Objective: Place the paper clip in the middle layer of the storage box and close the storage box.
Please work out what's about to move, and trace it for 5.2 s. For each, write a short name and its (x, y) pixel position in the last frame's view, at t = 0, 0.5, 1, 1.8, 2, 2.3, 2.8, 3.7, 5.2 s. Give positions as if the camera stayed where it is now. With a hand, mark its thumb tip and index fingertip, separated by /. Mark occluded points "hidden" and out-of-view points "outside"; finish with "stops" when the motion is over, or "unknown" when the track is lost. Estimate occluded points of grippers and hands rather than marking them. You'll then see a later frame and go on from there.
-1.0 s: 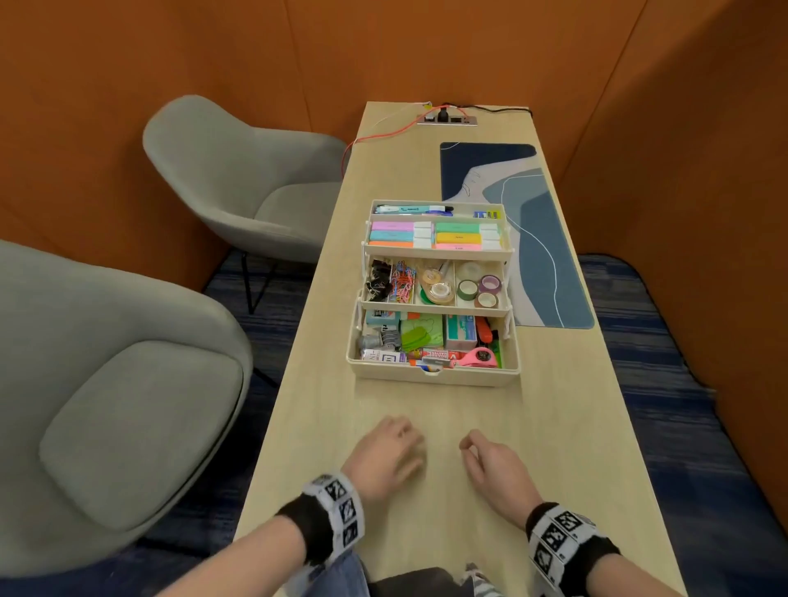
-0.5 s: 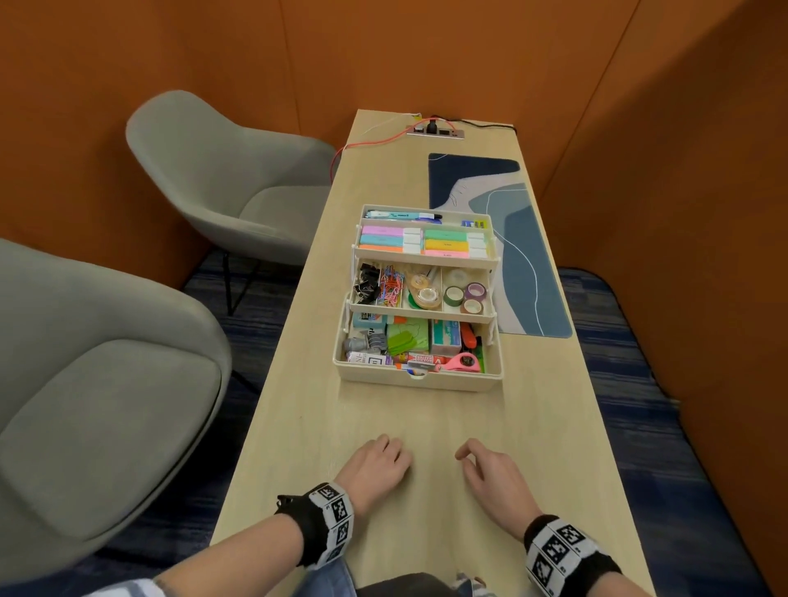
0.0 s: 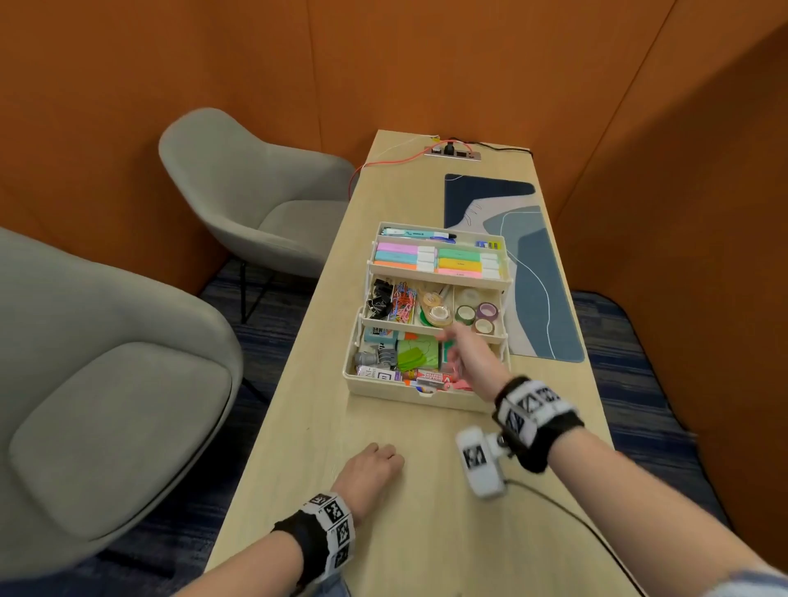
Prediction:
white tiered storage box with clear lid: (433, 318) (433, 318) (433, 318) (433, 318) (433, 318) (433, 318) (433, 318) (433, 318) (432, 380)
left hand: (372, 474)/(389, 468) (369, 474)/(386, 460) (364, 506)/(387, 465) (361, 429)/(380, 406) (387, 344)/(395, 333) (399, 294)/(408, 295) (379, 321)/(384, 321) (347, 339)/(357, 359) (337, 277)/(358, 306)
right hand: (444, 330)/(435, 340) (417, 273)/(413, 271) (428, 337)/(426, 324) (427, 317)/(426, 319) (433, 363)/(433, 366) (449, 435)/(448, 435) (427, 319)/(427, 317) (532, 372)/(508, 385) (551, 313)/(517, 335)

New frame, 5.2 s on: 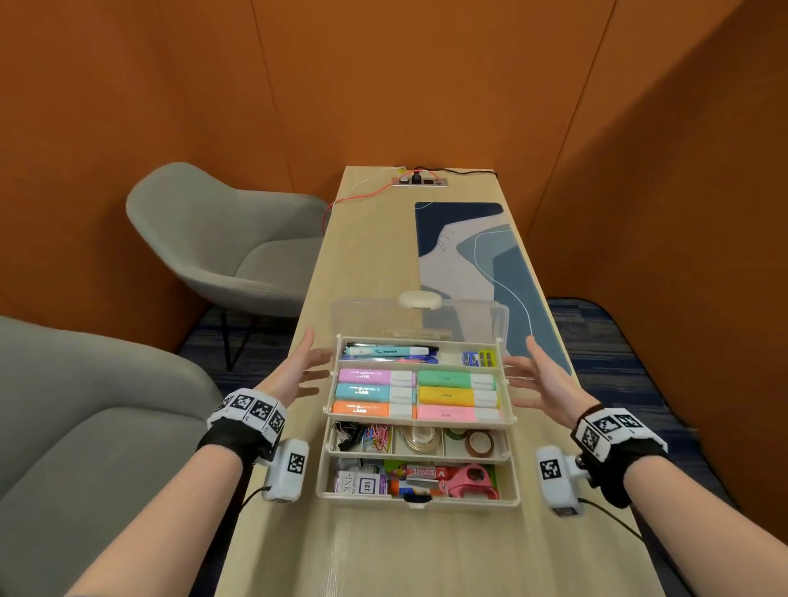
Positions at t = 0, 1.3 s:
left hand: (309, 325)/(336, 350) (369, 398)/(341, 409)
right hand: (528, 336)/(499, 361) (493, 399)/(484, 409)

